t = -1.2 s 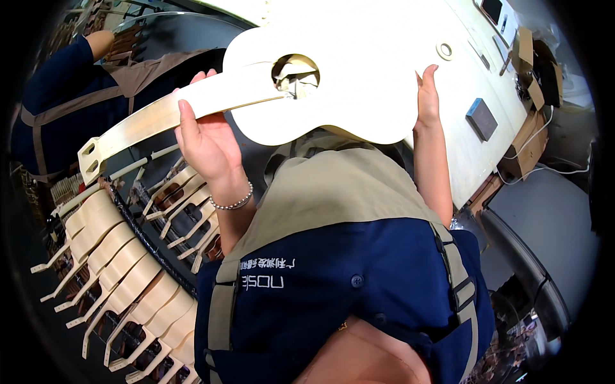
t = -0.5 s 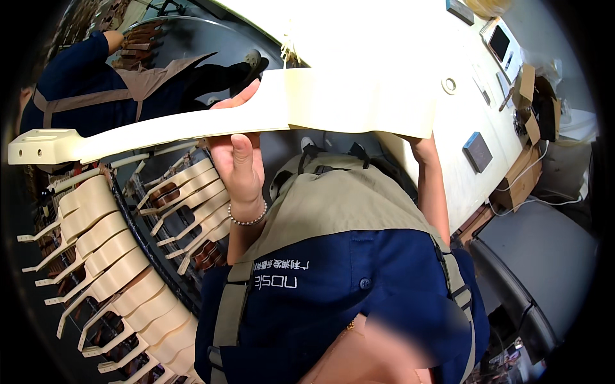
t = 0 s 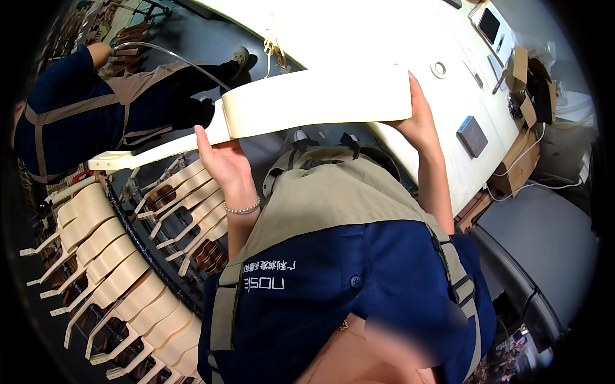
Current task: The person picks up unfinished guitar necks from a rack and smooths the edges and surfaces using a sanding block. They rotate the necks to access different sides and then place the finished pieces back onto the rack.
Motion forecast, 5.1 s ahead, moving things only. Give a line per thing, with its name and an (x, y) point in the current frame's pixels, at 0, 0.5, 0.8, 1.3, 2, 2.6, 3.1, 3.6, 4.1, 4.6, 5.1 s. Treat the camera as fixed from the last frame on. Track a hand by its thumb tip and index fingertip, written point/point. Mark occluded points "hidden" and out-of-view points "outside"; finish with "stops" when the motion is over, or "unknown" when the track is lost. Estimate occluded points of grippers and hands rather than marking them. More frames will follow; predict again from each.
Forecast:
unfinished pale wooden guitar: (298, 100) (282, 110) (301, 119) (326, 95) (375, 63) (309, 85) (289, 97) (286, 104) (301, 122) (301, 118) (305, 93)
left hand: (192, 131)/(211, 114) (260, 106)/(275, 96) (252, 117)/(264, 107) (207, 91)/(203, 79) (374, 41)/outside (212, 92)/(220, 81) (191, 109)/(201, 96) (191, 112)/(200, 99) (200, 118)/(213, 102) (206, 113)/(219, 102) (208, 107)/(218, 98)
right hand: (368, 116)/(395, 67) (334, 158)/(357, 55) (386, 115)/(368, 74) (382, 115)/(411, 62) (387, 108)/(425, 46) (425, 88)/(394, 66) (412, 100)/(377, 68) (379, 83)/(377, 66) (353, 62)/(348, 53) (360, 55)/(355, 57) (411, 80)/(379, 67)

